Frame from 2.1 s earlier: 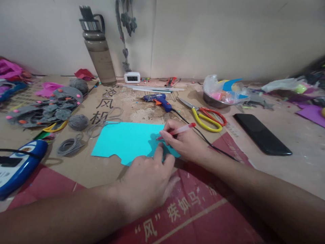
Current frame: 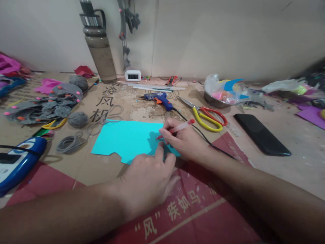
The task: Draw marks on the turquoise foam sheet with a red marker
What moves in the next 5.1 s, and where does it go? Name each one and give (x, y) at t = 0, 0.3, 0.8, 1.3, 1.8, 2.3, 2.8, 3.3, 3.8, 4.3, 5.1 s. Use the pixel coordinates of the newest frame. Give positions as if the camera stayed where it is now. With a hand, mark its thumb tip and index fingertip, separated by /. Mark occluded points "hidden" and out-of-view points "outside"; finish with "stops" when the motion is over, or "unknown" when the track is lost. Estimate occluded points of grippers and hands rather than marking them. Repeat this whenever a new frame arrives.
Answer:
red marker pen: (176, 129) (176, 130) (177, 130) (178, 130) (177, 130) (176, 131) (176, 130) (176, 130) (176, 129) (183, 126) (176, 130)
right hand: (159, 130)/(165, 136) (159, 131)/(165, 137) (160, 132)/(166, 138) (160, 130)/(166, 136) (159, 131)/(165, 137) (159, 131)/(164, 137) (160, 130)/(165, 136) (160, 130)/(165, 136) (159, 130)/(163, 135) (166, 123)/(168, 127) (159, 130)/(163, 134)

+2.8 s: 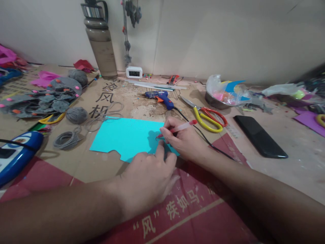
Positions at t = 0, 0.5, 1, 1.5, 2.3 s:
red marker pen: (177, 129) (177, 129) (177, 128) (185, 125) (177, 129)
right hand: (161, 129)/(166, 135) (161, 128)/(165, 134) (160, 128)/(164, 134) (168, 122)/(170, 126) (160, 128)/(164, 133)

